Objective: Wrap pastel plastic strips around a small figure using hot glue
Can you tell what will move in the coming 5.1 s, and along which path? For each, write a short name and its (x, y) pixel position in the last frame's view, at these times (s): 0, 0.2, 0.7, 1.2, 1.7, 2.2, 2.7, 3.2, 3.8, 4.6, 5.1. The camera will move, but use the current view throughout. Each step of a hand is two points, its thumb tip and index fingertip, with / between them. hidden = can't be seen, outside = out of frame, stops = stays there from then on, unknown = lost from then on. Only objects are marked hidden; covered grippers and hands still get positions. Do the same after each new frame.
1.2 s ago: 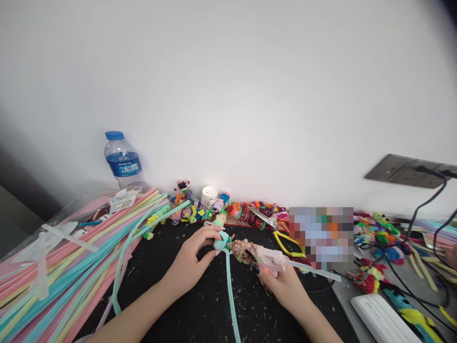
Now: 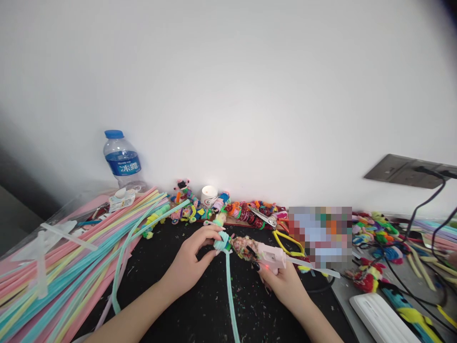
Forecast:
small green figure wrapped in a mint strip: (222, 242) (222, 242) (223, 243) (223, 243) (224, 243) (223, 240) (226, 246) (230, 257) (230, 262) (235, 277) (236, 283)
pink hot glue gun: (264, 254) (264, 254) (265, 253) (265, 253) (265, 252) (257, 248) (243, 251) stops
left hand: (216, 249)/(222, 244) (217, 249)/(221, 245) (216, 249)/(222, 245) (216, 250)/(222, 246) (216, 250)/(222, 246) (217, 249)/(220, 241) (222, 258)/(225, 243) (226, 270)/(233, 251) (227, 272)/(233, 257) (233, 289)/(236, 270) (231, 295)/(235, 272)

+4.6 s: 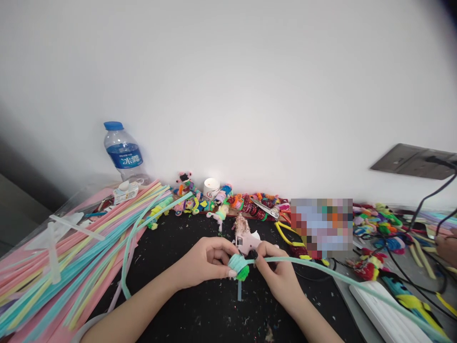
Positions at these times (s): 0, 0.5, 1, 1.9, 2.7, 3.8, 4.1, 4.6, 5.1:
small green figure wrapped in a mint strip: (239, 266) (240, 271) (239, 273) (239, 275) (237, 261) (238, 254) stops
left hand: (236, 277)/(239, 259) (235, 282)/(238, 261) (233, 289)/(235, 264) (232, 291)/(230, 264) (234, 272)/(227, 252) (237, 263)/(238, 247) (238, 266)/(237, 249) (240, 264)/(239, 250) (241, 264)/(239, 251)
right hand: (256, 253)/(263, 269) (250, 259)/(261, 274) (258, 259)/(268, 277) (247, 264)/(259, 280) (258, 261)/(262, 279) (247, 271)/(253, 280) (247, 270)/(255, 281) stops

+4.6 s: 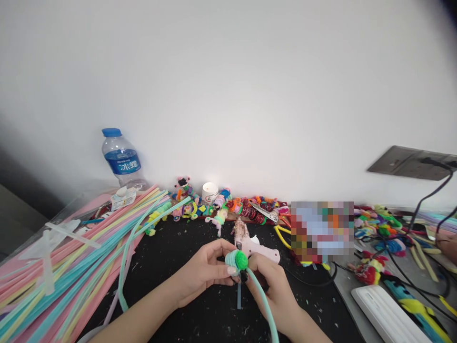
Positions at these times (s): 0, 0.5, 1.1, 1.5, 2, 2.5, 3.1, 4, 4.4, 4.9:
small green figure wrapped in a mint strip: (237, 261) (237, 261) (239, 258) (240, 259) (239, 259) (239, 260) (239, 259) (237, 258) (234, 250) (237, 256)
left hand: (238, 271)/(237, 256) (240, 270)/(237, 256) (237, 265)/(241, 247) (239, 269)/(242, 252) (238, 270)/(240, 250) (239, 271)/(237, 254) (238, 272)/(237, 256) (236, 271)/(229, 259) (236, 261)/(231, 252) (236, 262)/(233, 249)
right hand: (246, 273)/(254, 285) (246, 273)/(253, 286) (247, 268)/(254, 281) (247, 269)/(255, 281) (247, 271)/(256, 286) (247, 272)/(256, 286) (246, 271)/(253, 286) (246, 270)/(252, 283) (248, 266)/(250, 259) (249, 266)/(244, 254)

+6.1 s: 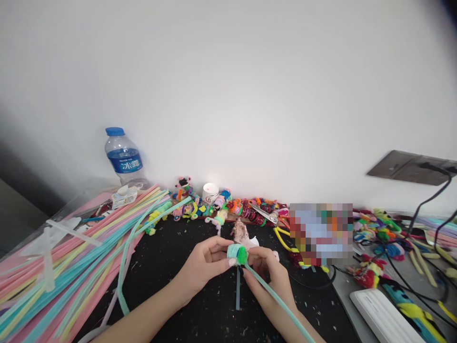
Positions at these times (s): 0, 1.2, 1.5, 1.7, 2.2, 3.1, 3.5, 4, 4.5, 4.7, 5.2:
small green figure wrapped in a mint strip: (238, 254) (236, 255) (230, 244) (230, 250) (234, 254) (237, 261) (238, 263) (238, 268) (239, 273) (239, 279) (231, 250)
left hand: (236, 262)/(235, 248) (234, 257)/(236, 244) (226, 243)/(229, 232) (227, 247)/(230, 235) (231, 252)/(233, 244) (231, 261)/(235, 248) (233, 268)/(237, 249) (235, 274)/(239, 256) (237, 280)/(242, 261) (238, 285)/(243, 267) (227, 256)/(230, 237)
right hand: (247, 268)/(247, 255) (246, 273)/(247, 261) (248, 276)/(250, 260) (248, 274)/(249, 260) (250, 263)/(246, 256) (257, 258)/(253, 257) (259, 264)/(250, 260) (259, 268)/(247, 265) (259, 265)/(249, 266) (254, 262)/(248, 267) (264, 262)/(254, 238)

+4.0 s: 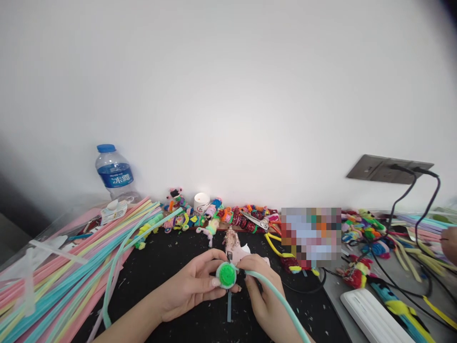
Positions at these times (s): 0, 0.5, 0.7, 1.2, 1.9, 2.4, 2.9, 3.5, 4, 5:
small green figure wrapped in a mint strip: (227, 275) (228, 280) (228, 287) (221, 258) (219, 259) (209, 239) (212, 247) (212, 248) (210, 242) (211, 242)
pink hot glue gun: (236, 252) (236, 252) (236, 252) (237, 253) (241, 253) (258, 257) stops
left hand: (223, 282)/(228, 263) (226, 287)/(231, 268) (226, 293)/(232, 274) (216, 264)/(220, 245) (214, 265)/(216, 246) (204, 245)/(205, 229) (206, 253)/(208, 236) (206, 253)/(209, 235) (205, 248)/(206, 230) (205, 248)/(207, 230)
right hand: (247, 274)/(235, 271) (247, 271)/(238, 273) (243, 268)/(237, 274) (255, 269)/(244, 245) (255, 268)/(247, 245) (249, 266)/(246, 262) (247, 265)/(244, 254) (249, 265)/(244, 257) (248, 264)/(245, 268) (249, 263)/(247, 257)

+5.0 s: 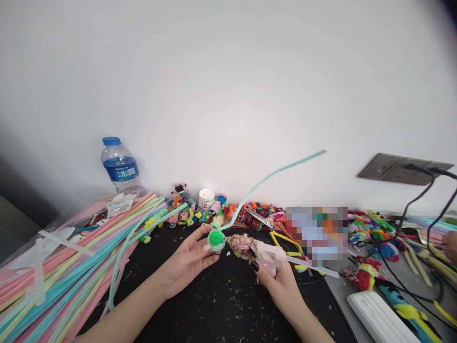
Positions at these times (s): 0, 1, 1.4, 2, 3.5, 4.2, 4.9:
small green figure wrapped in a mint strip: (216, 239) (218, 247) (218, 246) (215, 238) (225, 252) (235, 274) (232, 263)
pink hot glue gun: (264, 253) (264, 253) (263, 253) (262, 255) (243, 249) stops
left hand: (210, 245)/(212, 227) (213, 253)/(216, 234) (211, 250)/(214, 232) (210, 245)/(211, 228) (221, 257)/(223, 242) (227, 279)/(238, 273) (228, 266)/(230, 250)
right hand: (255, 261)/(252, 255) (256, 263)/(253, 261) (257, 263)/(255, 263) (253, 263)/(250, 253) (257, 265)/(256, 237) (256, 263)/(253, 271) (254, 268)/(247, 273)

